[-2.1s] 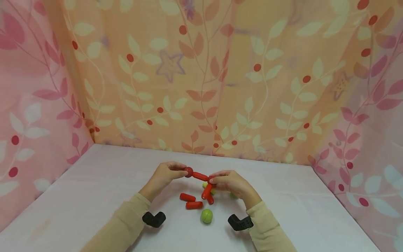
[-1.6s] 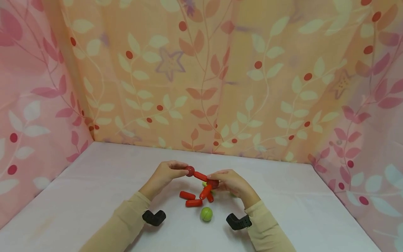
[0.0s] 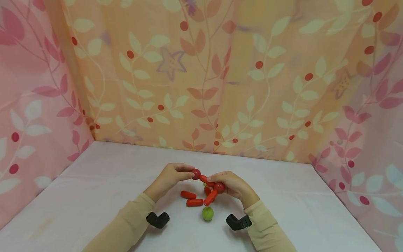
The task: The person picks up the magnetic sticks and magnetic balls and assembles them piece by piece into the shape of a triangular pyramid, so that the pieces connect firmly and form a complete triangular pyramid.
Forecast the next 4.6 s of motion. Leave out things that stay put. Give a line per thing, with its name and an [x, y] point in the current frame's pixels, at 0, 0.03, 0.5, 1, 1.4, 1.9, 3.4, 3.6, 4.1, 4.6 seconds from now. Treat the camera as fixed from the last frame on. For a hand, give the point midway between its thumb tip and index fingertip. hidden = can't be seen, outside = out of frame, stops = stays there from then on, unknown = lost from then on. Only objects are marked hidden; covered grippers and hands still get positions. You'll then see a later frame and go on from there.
red magnetic ball: [196, 174] [196, 174] [199, 170] [198, 170] [199, 169] [200, 168] [202, 165] [202, 164] [201, 164] [186, 162]
red magnetic ball: [220, 188] [219, 187] [221, 186] [220, 186] [220, 186] [221, 185] [219, 184] [218, 185] [216, 185] [200, 179]
red magnetic stick: [205, 180] [205, 180] [209, 177] [209, 177] [209, 177] [209, 177] [209, 173] [209, 174] [208, 174] [193, 170]
red magnetic stick: [211, 197] [211, 198] [211, 195] [210, 194] [210, 194] [210, 193] [208, 190] [206, 191] [204, 191] [189, 186]
red magnetic stick: [188, 195] [188, 195] [188, 195] [188, 195] [189, 195] [186, 189] [194, 172] [196, 173] [195, 173] [181, 170]
left hand: [194, 172] [193, 172] [188, 180] [186, 192] [184, 196] [181, 191] [190, 175] [193, 177] [192, 177] [179, 174]
right hand: [206, 181] [206, 181] [208, 179] [208, 178] [208, 178] [209, 177] [209, 174] [208, 175] [207, 175] [192, 171]

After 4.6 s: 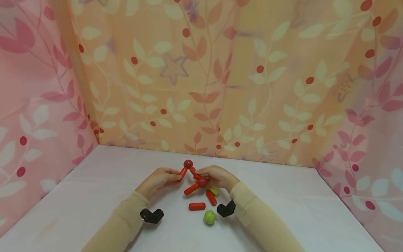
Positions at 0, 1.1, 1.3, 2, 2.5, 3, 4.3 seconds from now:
red magnetic ball: [188, 165] [186, 172] stops
lime green magnetic ball: [210, 218] [210, 218] [210, 218] [210, 218] [210, 218] [209, 218] [203, 203]
left hand: [181, 177] [180, 185] [180, 185] [179, 185] [179, 184] [178, 179] [200, 199]
right hand: [194, 174] [193, 178] [194, 177] [213, 188] [214, 206] [211, 214] [203, 200]

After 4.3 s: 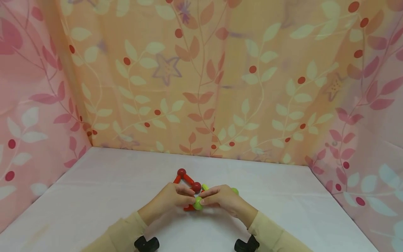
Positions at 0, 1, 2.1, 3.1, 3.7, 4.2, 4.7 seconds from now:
red magnetic ball: [181, 173] [181, 173] [181, 173] [188, 174] stops
red magnetic ball: [196, 187] [196, 187] [196, 187] [193, 195] stops
lime green magnetic ball: [198, 203] [184, 187] [170, 192] [170, 188] stops
left hand: [194, 199] [181, 187] [168, 191] [168, 188] [166, 196] [165, 190] [168, 185]
right hand: [198, 200] [196, 175] [193, 175] [192, 184] [192, 172] [193, 174] [193, 183]

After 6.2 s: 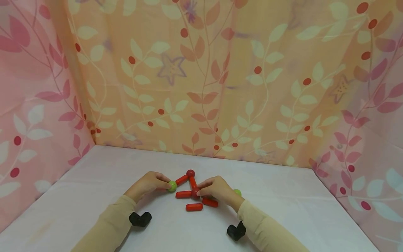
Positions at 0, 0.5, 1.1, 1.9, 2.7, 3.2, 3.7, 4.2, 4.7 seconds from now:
red magnetic stick: [194, 207] [194, 207] [194, 207] [194, 207] [194, 207] [195, 207] [196, 207] [191, 193] [183, 176]
lime green magnetic stick: [213, 195] [213, 195] [213, 195] [215, 195] [215, 199] [215, 201] [214, 200] [212, 196] [208, 186]
left hand: [170, 187] [170, 187] [171, 188] [174, 188] [189, 198] [193, 207] [193, 210] [187, 196] [180, 178]
right hand: [196, 192] [196, 189] [199, 187] [210, 192] [212, 199] [212, 201] [212, 201] [211, 196] [207, 186]

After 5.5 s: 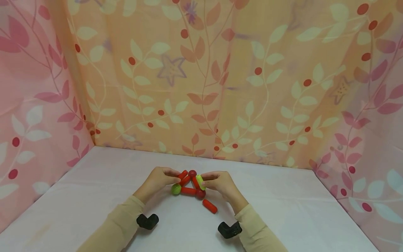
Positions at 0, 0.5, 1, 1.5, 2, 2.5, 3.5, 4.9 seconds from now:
red magnetic ball: [200, 194] [200, 194] [200, 194] [202, 195] [203, 195] [203, 195] [202, 197] [208, 202]
red magnetic stick: [195, 183] [195, 183] [195, 183] [195, 183] [195, 183] [195, 183] [195, 186] [199, 190]
red magnetic stick: [188, 191] [188, 191] [188, 191] [190, 193] [191, 194] [191, 194] [190, 195] [195, 200]
red magnetic stick: [182, 176] [183, 177] [184, 178] [185, 179] [185, 179] [186, 180] [185, 181] [189, 187]
red magnetic stick: [210, 206] [210, 206] [210, 206] [210, 206] [210, 206] [211, 206] [214, 208] [208, 174]
lime green magnetic ball: [176, 189] [176, 189] [176, 189] [178, 192] [178, 193] [178, 193] [178, 194] [181, 199]
left hand: [179, 179] [180, 180] [180, 181] [182, 183] [181, 183] [182, 183] [181, 184] [182, 197]
right hand: [200, 180] [198, 179] [197, 180] [198, 181] [207, 196] [206, 202] [206, 204] [208, 169]

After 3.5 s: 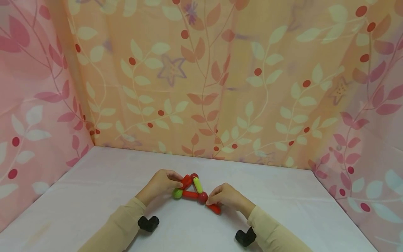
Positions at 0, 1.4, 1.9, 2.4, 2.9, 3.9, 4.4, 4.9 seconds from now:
red magnetic stick: [185, 181] [189, 187] stops
red magnetic stick: [214, 208] [207, 174] [200, 174] [198, 174] [198, 175] [197, 175] [197, 177] [197, 180]
left hand: [181, 184] [182, 197] [182, 197] [182, 197] [184, 189] [198, 174] [192, 181] [193, 183]
right hand: [206, 204] [208, 169] [200, 169] [198, 171] [202, 174] [201, 187] stops

